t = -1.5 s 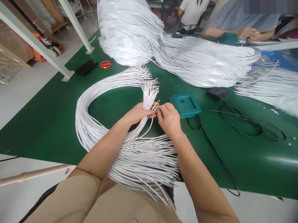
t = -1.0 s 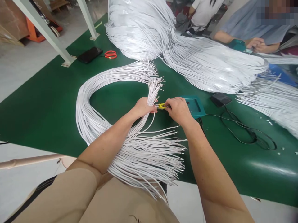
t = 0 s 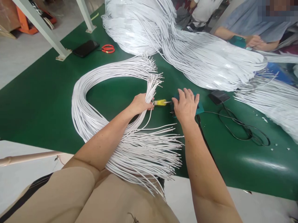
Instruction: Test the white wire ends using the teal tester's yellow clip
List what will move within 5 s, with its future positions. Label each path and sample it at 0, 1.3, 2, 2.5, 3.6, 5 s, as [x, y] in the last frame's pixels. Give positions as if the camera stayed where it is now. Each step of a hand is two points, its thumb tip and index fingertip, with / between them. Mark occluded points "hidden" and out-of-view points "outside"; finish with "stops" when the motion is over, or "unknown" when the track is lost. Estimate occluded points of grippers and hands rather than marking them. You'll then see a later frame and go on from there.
left hand: [153, 107]/[154, 101] [163, 105]/[159, 103] [164, 107]/[161, 104] [163, 107]/[160, 105] [163, 107]/[159, 104] [154, 108]/[155, 102]
right hand: [174, 98]/[177, 91] [161, 100]/[164, 102] [168, 90]/[163, 98] [168, 98]/[165, 101] [167, 96]/[163, 99] [167, 102]/[164, 104]

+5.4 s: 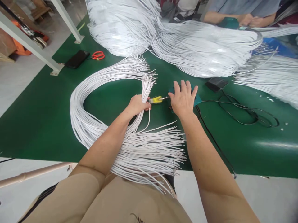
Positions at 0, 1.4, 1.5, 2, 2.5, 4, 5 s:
bundle of white wires: [146, 91] [157, 101] [154, 98] [149, 94] [147, 92] [148, 91] [144, 90]
left hand: [149, 106]/[150, 100] [163, 113]/[161, 111] [162, 109]/[159, 108] [158, 105]/[153, 99] [158, 104]/[151, 100] [158, 102]/[156, 93] [151, 103]/[150, 96]

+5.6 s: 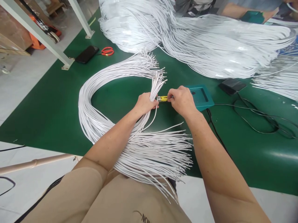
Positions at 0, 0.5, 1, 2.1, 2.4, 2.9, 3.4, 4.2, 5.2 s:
left hand: [157, 104]/[158, 98] [157, 105]/[157, 100] [161, 104]/[160, 98] [169, 102]/[162, 98] [168, 103]/[162, 97] [168, 103]/[161, 97] [167, 100]/[166, 92] [161, 102]/[158, 95] [159, 104]/[157, 98]
right hand: [172, 98]/[168, 99] [174, 95]/[174, 90] [160, 111]/[157, 110] [170, 92]/[167, 93] [172, 91]/[169, 95] [173, 89]/[168, 93] [168, 93]/[165, 97] [170, 98]/[168, 96] [170, 99]/[167, 97]

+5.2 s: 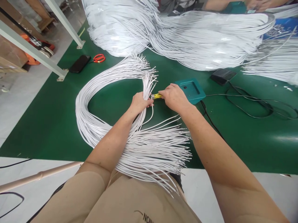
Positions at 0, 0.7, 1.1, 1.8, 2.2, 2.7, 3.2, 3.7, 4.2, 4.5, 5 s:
left hand: [153, 102]/[151, 96] [153, 102]/[151, 96] [153, 102]/[151, 97] [157, 98]/[153, 91] [158, 98]/[156, 95] [161, 103]/[156, 100] [160, 103]/[155, 100] [161, 103]/[155, 100] [160, 103]/[158, 97] [160, 104]/[160, 97] [154, 101]/[152, 94]
right hand: [163, 96]/[160, 95] [164, 95]/[160, 94] [170, 89]/[172, 79] [148, 119]/[145, 120] [155, 116]/[156, 122] [159, 97]/[161, 99] [163, 96]/[164, 99] [165, 91]/[162, 97] [160, 97]/[161, 96] [158, 98]/[160, 99] [159, 95]/[157, 94]

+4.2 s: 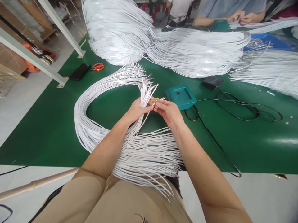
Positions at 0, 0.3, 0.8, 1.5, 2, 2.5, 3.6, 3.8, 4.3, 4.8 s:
bundle of white wires: [145, 97] [145, 97] [141, 95] [142, 95] [143, 95] [140, 95] [140, 94] [147, 98] stops
left hand: [154, 108]/[153, 102] [154, 108]/[155, 102] [149, 106]/[147, 100] [147, 107]/[146, 101] [147, 107]/[145, 103] [147, 106]/[146, 99] [149, 97]/[147, 102] [157, 107]/[155, 107] [159, 108]/[155, 104] [157, 107]/[152, 104]
right hand: [154, 102]/[155, 101] [152, 103]/[155, 104] [154, 100]/[152, 99] [161, 100]/[157, 101] [160, 100]/[158, 101] [163, 95]/[165, 88] [159, 98]/[158, 102] [153, 103]/[157, 104] [156, 100]/[155, 102] [157, 102]/[160, 107]

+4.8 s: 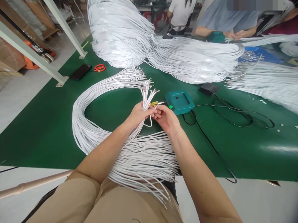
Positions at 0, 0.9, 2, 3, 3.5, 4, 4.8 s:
bundle of white wires: [147, 100] [146, 100] [141, 98] [141, 98] [140, 99] [142, 100] [143, 100]
left hand: [157, 110]/[151, 107] [155, 110]/[155, 102] [148, 110]/[146, 103] [147, 110]/[146, 104] [149, 107]/[148, 103] [151, 111]/[150, 105] [153, 109]/[148, 106]
right hand: [157, 105]/[160, 111] [155, 105]/[154, 107] [156, 103]/[155, 100] [164, 98]/[167, 89] [147, 123]/[144, 125] [148, 130]/[150, 127] [153, 104]/[155, 107]

